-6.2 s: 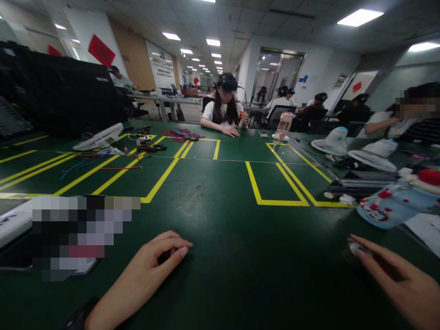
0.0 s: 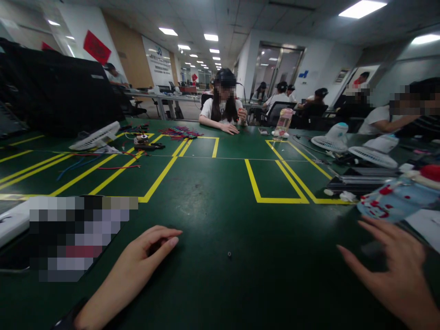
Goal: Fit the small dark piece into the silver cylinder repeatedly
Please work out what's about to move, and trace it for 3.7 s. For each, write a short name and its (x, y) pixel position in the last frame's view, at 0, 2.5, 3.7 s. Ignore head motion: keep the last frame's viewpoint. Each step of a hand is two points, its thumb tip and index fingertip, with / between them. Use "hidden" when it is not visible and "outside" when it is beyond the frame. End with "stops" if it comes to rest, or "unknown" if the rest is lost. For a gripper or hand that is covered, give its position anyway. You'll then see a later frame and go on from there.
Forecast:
silver metal cylinder: (371, 249) hidden (247, 244)
left hand: (177, 241)/(183, 231) (180, 246)/(185, 241) (230, 251)/(236, 247)

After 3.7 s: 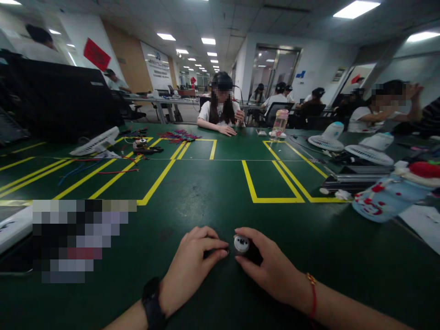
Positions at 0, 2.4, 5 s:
silver metal cylinder: (241, 244) (331, 241) hidden
left hand: (225, 251)/(231, 247) (185, 249)/(192, 243) (181, 247)/(188, 240)
right hand: (245, 259)/(240, 231) (325, 250)/(321, 226) unknown

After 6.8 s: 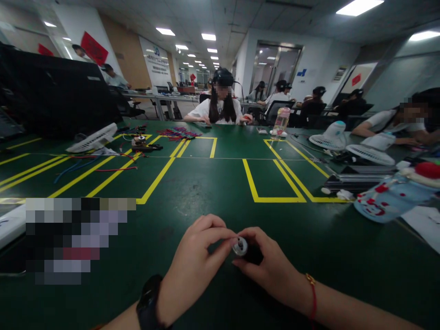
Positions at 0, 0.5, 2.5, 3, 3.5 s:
silver metal cylinder: (240, 247) (242, 246) hidden hidden (348, 243)
left hand: (235, 240)/(242, 243) (227, 251)/(232, 250) (188, 248)/(197, 243) stops

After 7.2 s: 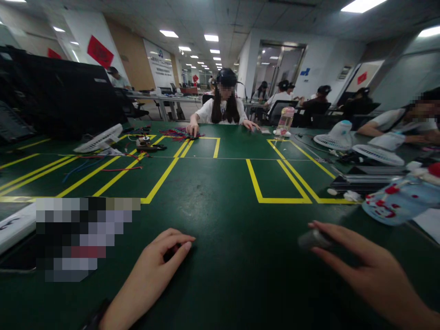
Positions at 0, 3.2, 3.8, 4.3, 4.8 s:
silver metal cylinder: (311, 240) (321, 239) (244, 249) (266, 245) (382, 257)
left hand: (190, 244)/(197, 239) (193, 249)/(201, 244) (242, 242)/(249, 242) (228, 253)/(236, 234) (184, 249)/(189, 230)
right hand: (306, 257)/(297, 227) (316, 251)/(305, 223) (248, 264)/(244, 234) (272, 256)/(268, 233) (350, 254)/(365, 225)

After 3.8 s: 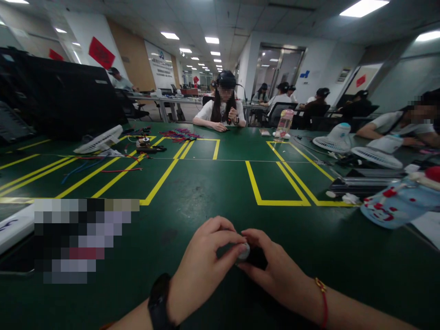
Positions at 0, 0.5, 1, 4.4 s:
silver metal cylinder: (243, 251) (265, 248) (382, 260) hidden
left hand: (241, 245)/(248, 245) (228, 256)/(235, 236) (183, 251)/(188, 232) (182, 258)/(189, 246)
right hand: (247, 267)/(243, 236) (271, 259)/(268, 235) (349, 257)/(364, 228) unknown

